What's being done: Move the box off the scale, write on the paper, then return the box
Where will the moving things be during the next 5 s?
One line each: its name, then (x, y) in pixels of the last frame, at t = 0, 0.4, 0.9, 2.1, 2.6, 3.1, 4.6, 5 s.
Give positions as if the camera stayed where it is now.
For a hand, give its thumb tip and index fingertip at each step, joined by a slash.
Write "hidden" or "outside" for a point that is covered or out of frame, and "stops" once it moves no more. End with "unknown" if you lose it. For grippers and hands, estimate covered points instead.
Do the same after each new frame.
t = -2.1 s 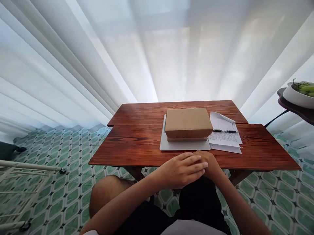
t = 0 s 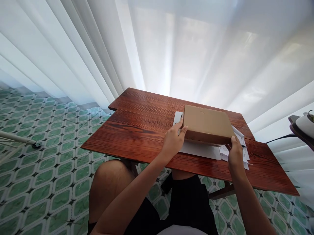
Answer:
brown cardboard box: (207, 125) (202, 121) (183, 115) (151, 113) (153, 116) (152, 116) (141, 118) (141, 118)
left hand: (186, 126)/(184, 118) (180, 122)/(178, 115) (161, 118)/(159, 110) (118, 112)/(122, 104) (121, 113)/(126, 106) (121, 114)/(125, 107) (138, 120)/(147, 107) (189, 146)/(193, 141)
right hand: (233, 136)/(228, 130) (230, 131)/(224, 126) (212, 125)/(206, 123) (176, 124)/(171, 122) (175, 127)/(172, 124) (171, 127)/(172, 126) (175, 133)/(172, 137) (199, 145)/(199, 158)

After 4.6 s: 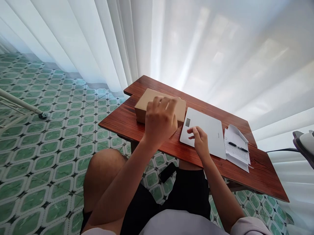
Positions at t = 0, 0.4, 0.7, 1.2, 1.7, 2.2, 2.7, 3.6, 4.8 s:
black and silver pen: (238, 147) (238, 147) (238, 147) (238, 147) (238, 147) (238, 147) (240, 146) (258, 157) (257, 156)
left hand: (168, 107)/(176, 97) (208, 140)/(210, 137) (208, 156)/(210, 159) (205, 166)/(204, 169) (215, 169)/(215, 172) (240, 173)/(244, 170) (237, 171)/(242, 166) (236, 171)/(237, 166) (236, 171)/(236, 166)
right hand: (193, 127)/(187, 130) (212, 142)/(209, 154) (220, 152)/(221, 166) (222, 158)/(225, 170) (252, 149)/(246, 148) (239, 149)/(240, 144) (241, 147)/(240, 148) (250, 150)/(249, 147) (251, 147)/(247, 147)

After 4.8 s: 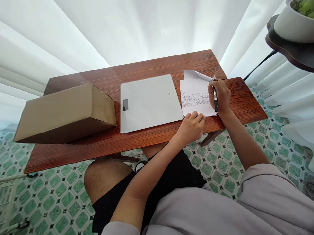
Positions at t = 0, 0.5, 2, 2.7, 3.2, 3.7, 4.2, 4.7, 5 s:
black and silver pen: (215, 95) (212, 96) (217, 96) (212, 94) (217, 95) (226, 97) (222, 97) (220, 96) (219, 96)
right hand: (209, 86)/(208, 88) (209, 86)/(208, 91) (211, 86)/(208, 85) (210, 84)/(209, 87) (215, 82)/(210, 85) (218, 86)/(212, 89) (217, 85)/(211, 90) (216, 85)/(211, 91) (214, 86)/(210, 90)

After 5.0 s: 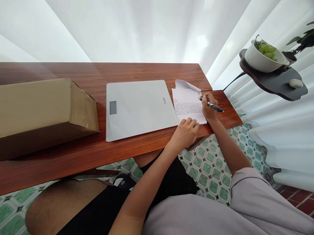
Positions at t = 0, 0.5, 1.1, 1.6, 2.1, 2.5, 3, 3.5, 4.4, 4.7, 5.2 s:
black and silver pen: (211, 105) (212, 105) (210, 111) (213, 111) (212, 111) (211, 112) (211, 112) (210, 112) (211, 112) (211, 112) (212, 110)
right hand: (205, 96)/(201, 98) (197, 98)/(199, 105) (191, 108)/(197, 113) (197, 103)/(200, 112) (197, 103)/(199, 111) (197, 104)/(199, 111) (196, 104)/(198, 112) (196, 104)/(198, 112) (196, 104)/(198, 111) stops

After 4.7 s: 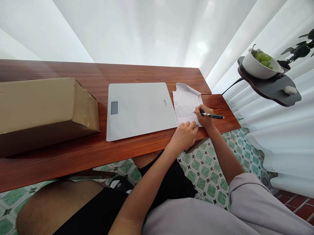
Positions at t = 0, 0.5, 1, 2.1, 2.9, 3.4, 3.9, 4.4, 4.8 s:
black and silver pen: (210, 115) (211, 113) (210, 114) (206, 111) stops
right hand: (196, 107)/(197, 114) (198, 105)/(198, 112) (191, 110)/(197, 116) stops

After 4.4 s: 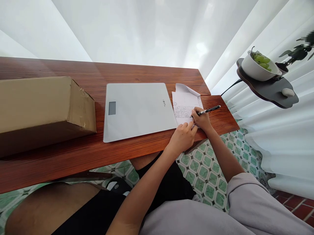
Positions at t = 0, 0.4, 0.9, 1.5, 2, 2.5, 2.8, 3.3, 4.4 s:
black and silver pen: (207, 111) (205, 111) (207, 116) (200, 111) (201, 108) (202, 108) (187, 97) (161, 105) (205, 110)
left hand: (192, 133)/(193, 131) (192, 133)/(193, 131) (191, 134)/(192, 132) (192, 139)/(192, 140) (170, 173)/(171, 174) (175, 181)/(174, 181) (173, 183)/(172, 187) (151, 173)/(153, 174) (124, 147)/(126, 151)
right hand: (191, 110)/(195, 117) (190, 110)/(195, 117) (202, 103)/(201, 108) (198, 105)/(199, 104) (196, 102)/(196, 103) (198, 103)/(198, 107) (180, 85)/(180, 89) (157, 96)/(157, 95) (207, 106)/(202, 103)

